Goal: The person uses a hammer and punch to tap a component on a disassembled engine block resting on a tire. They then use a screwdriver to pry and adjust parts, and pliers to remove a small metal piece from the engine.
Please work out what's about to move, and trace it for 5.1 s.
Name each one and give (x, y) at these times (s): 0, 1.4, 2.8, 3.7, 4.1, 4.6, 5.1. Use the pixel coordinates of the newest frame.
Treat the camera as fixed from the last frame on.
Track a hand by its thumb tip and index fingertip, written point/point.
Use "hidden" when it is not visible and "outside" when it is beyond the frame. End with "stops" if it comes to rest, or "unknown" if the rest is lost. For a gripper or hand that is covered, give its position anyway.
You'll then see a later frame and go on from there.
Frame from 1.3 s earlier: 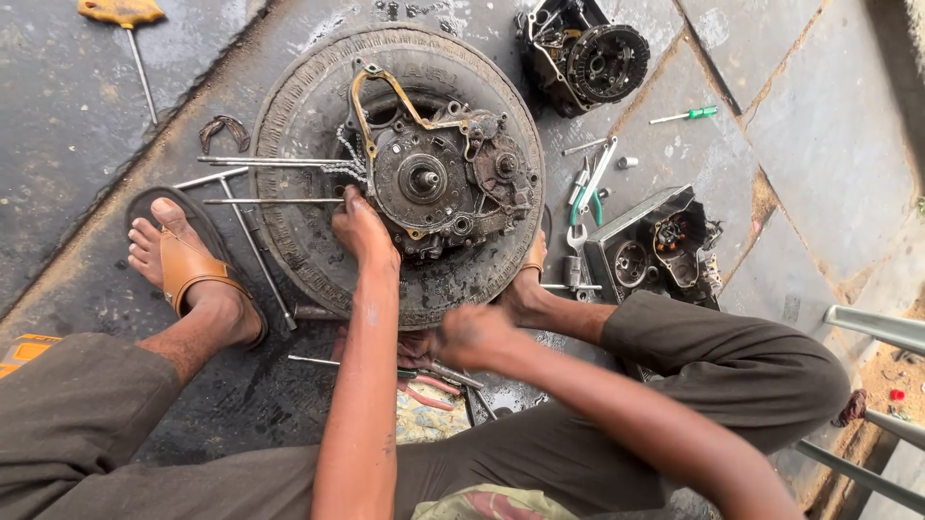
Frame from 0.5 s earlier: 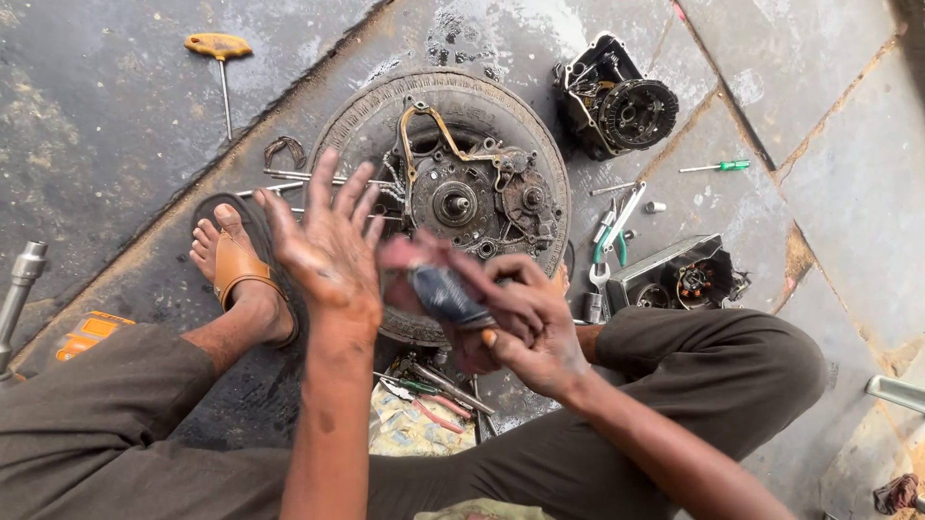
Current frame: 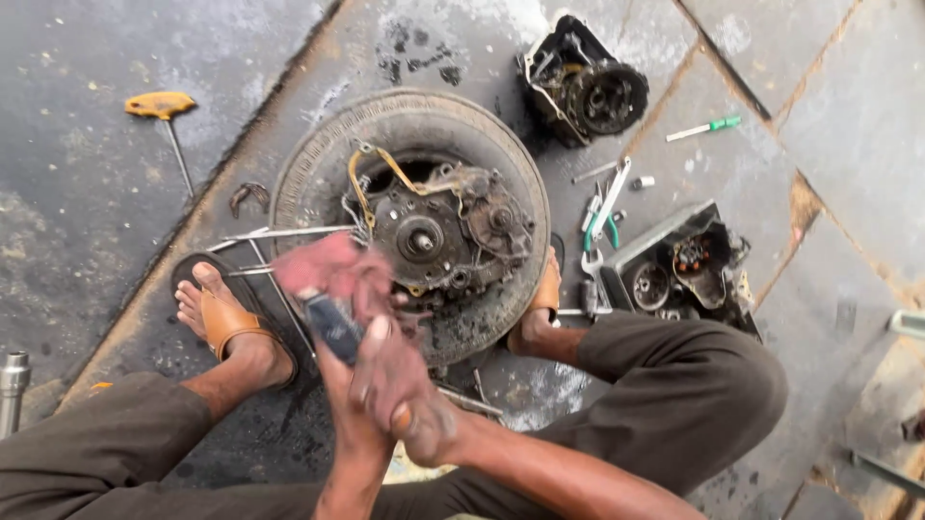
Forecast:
dirty red rag: (341, 289) hidden (248, 319) (287, 297) stops
red-handled pliers: (429, 424) (429, 424) (473, 369) (493, 203) (473, 242) (444, 227) (412, 226)
left hand: (372, 319)/(343, 274) (289, 236)/(252, 211) (365, 276)/(336, 238) (355, 253)/(338, 197) (357, 238)/(337, 204) (359, 244)/(338, 205) (365, 254)/(341, 205)
right hand: (386, 395)/(355, 349) (443, 374)/(440, 371) (519, 389)/(515, 396) (564, 255)/(582, 259) (551, 310)/(561, 286) (571, 288)/(523, 259) (560, 288)/(506, 265)

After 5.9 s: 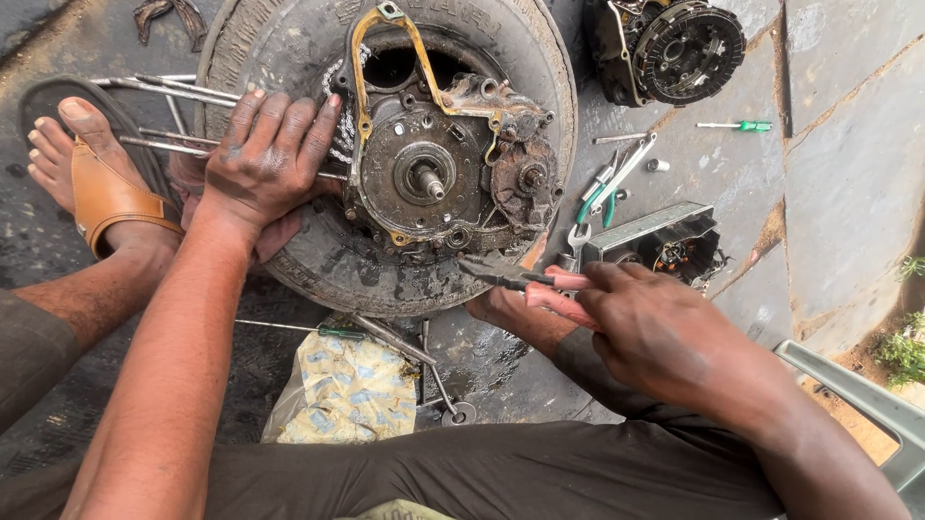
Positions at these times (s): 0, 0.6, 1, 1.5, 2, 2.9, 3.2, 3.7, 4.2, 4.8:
red-handled pliers: (532, 285) (406, 379) (402, 372) stops
long screwdriver with dark green handle: (309, 329) (309, 329) (332, 333) (532, 358) (505, 296) (478, 279) (488, 276) (500, 250) (497, 288) (391, 312)
left hand: (341, 179)/(333, 98) (339, 170)/(335, 82) (345, 174)/(341, 90) (347, 180)/(339, 95) (337, 160)/(336, 101) (324, 127)/(339, 82) (320, 121)/(343, 79) (325, 109)/(343, 70) (329, 124)/(345, 78) (326, 117)/(347, 70)
right hand: (604, 322)/(563, 282) (445, 372)/(431, 356) (357, 338)/(360, 322) (570, 384)/(547, 336) (559, 318)/(532, 272) (529, 310)/(504, 244) (544, 326)/(508, 261) (528, 290)/(509, 245) (530, 326)/(519, 274) (375, 324)/(396, 277)

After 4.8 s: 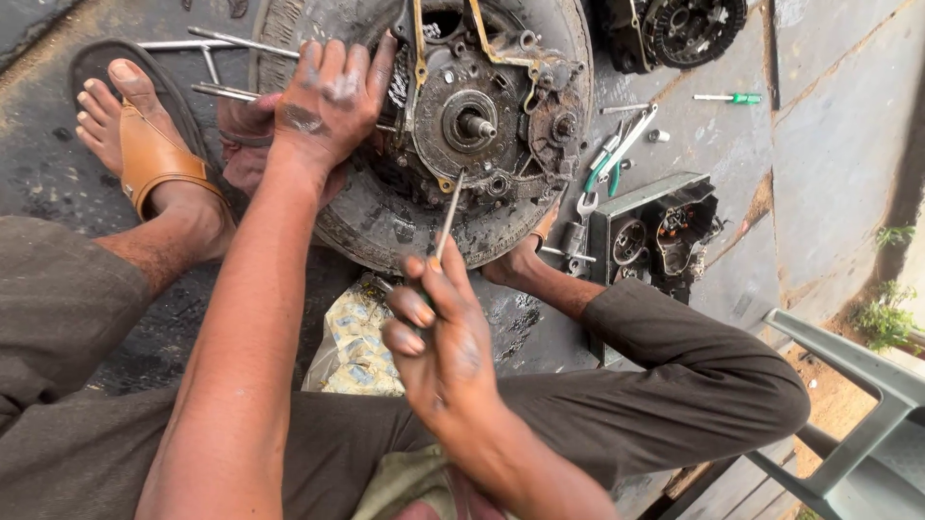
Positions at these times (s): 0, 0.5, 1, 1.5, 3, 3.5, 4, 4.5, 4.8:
long screwdriver with dark green handle: (439, 253) (524, 244) (443, 241) (541, 258) (488, 316) (496, 293) stops
steel ball-peen hammer: (386, 289) (386, 289) (386, 289) (386, 289) (386, 289) (430, 275) (471, 262) (510, 164) (517, 149)
left hand: (361, 77)/(385, 30) (362, 75)/(383, 36) (359, 72)/(383, 35) (359, 71)/(383, 37) (349, 53)/(372, 16) (357, 51)/(384, 11) stops
right hand: (424, 266)/(434, 230) (545, 252)/(511, 228) (411, 254)/(439, 219) (510, 280)/(527, 230) (422, 270)/(419, 274) (369, 285)/(374, 286) (433, 302)/(424, 301) (480, 179)/(449, 181) (484, 168)/(455, 175)

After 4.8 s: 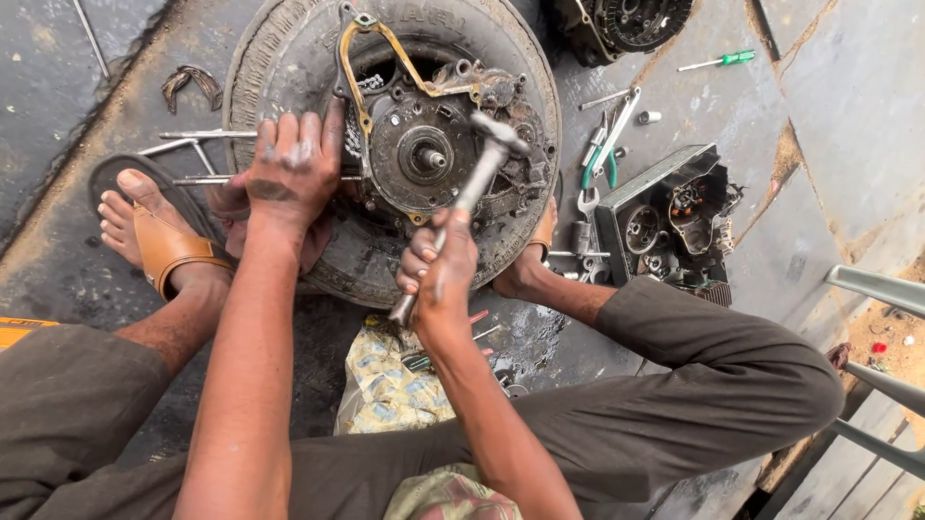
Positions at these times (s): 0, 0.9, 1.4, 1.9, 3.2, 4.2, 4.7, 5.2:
steel ball-peen hammer: (467, 199) (454, 189) (487, 190) (529, 237) (463, 180) (447, 189) (483, 187) (504, 209)
left hand: (318, 134)/(333, 96) (317, 128)/(332, 92) (315, 126)/(329, 89) (313, 131)/(328, 91) (308, 123)/(319, 84) stops
right hand: (454, 213)/(430, 225) (463, 219)/(437, 231) (470, 208)/(451, 224) (504, 234)/(472, 237) (442, 203)/(428, 222) (461, 205)/(439, 226) (459, 195)/(441, 217) (491, 206)/(463, 224)

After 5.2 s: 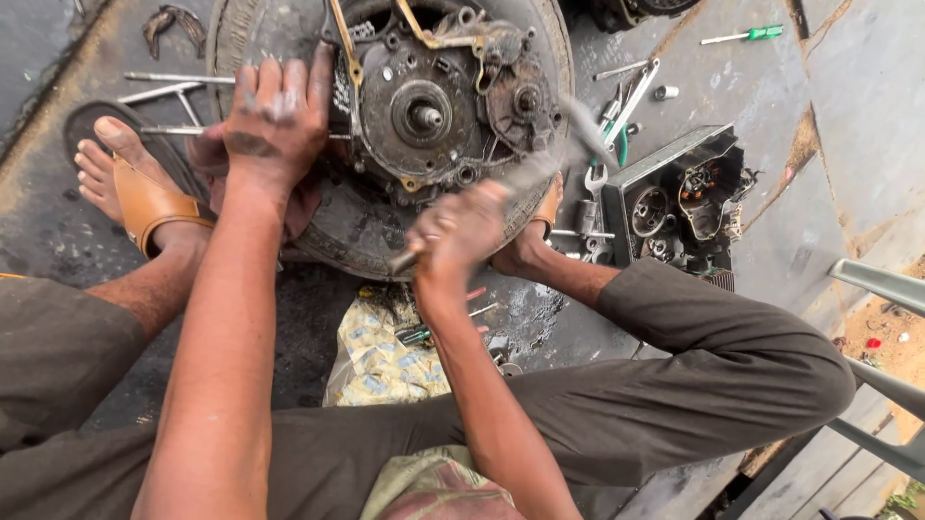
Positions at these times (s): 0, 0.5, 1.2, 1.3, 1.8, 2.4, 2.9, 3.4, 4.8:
steel ball-peen hammer: (509, 188) (449, 160) (528, 194) (495, 179) (485, 167) (458, 167) (493, 90) (465, 40) (484, 37)
left hand: (301, 83)/(315, 50) (299, 82)/(311, 51) (299, 82)/(312, 46) (301, 82)/(314, 47) (301, 82)/(312, 46) (297, 80)/(313, 44) (303, 85)/(313, 47) (308, 95)/(313, 48) (307, 101)/(315, 55)
right hand: (496, 184)/(465, 202) (449, 173)/(434, 196) (528, 190)/(490, 201) (495, 184)/(460, 199) (468, 177)/(443, 200) (453, 175)/(435, 205) (523, 117)/(538, 147) (506, 79)/(570, 93) (491, 80)/(562, 84)

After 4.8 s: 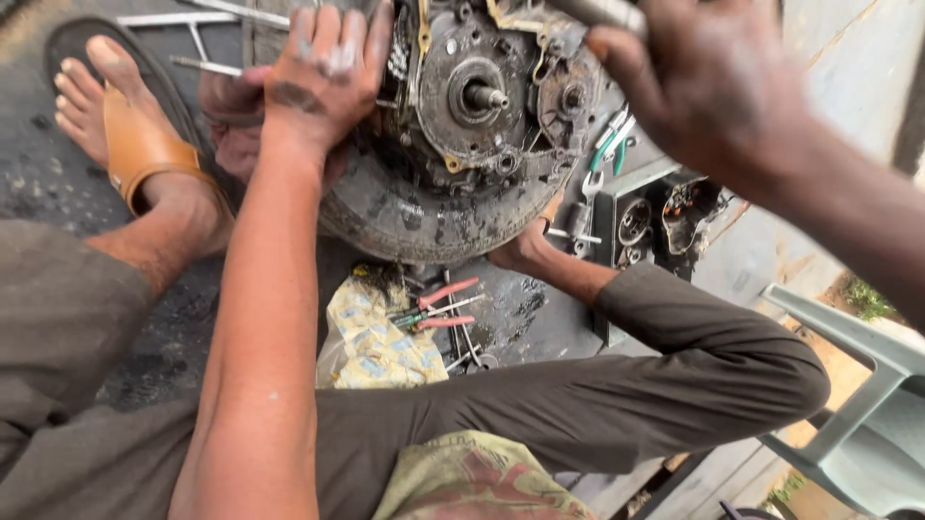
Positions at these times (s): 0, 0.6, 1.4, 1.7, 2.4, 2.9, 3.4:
red-handled pliers: (432, 311) (432, 311) (432, 311) (445, 302) (473, 321) (597, 210) (593, 90)
steel ball-peen hammer: (607, 12) (605, 116) (351, 288) stops
left hand: (356, 48)/(376, 0) (362, 48)/(378, 2) (346, 43)/(363, 14) (350, 51)/(363, 30) (359, 31)/outside (356, 37)/outside (361, 44)/outside
right hand: (592, 58)/(645, 76) (617, 168)/(661, 196) (408, 310)/(408, 302) (451, 294)/(451, 280) (494, 352)/(502, 341) (608, 247)/(552, 222) (652, 94)/(559, 89)

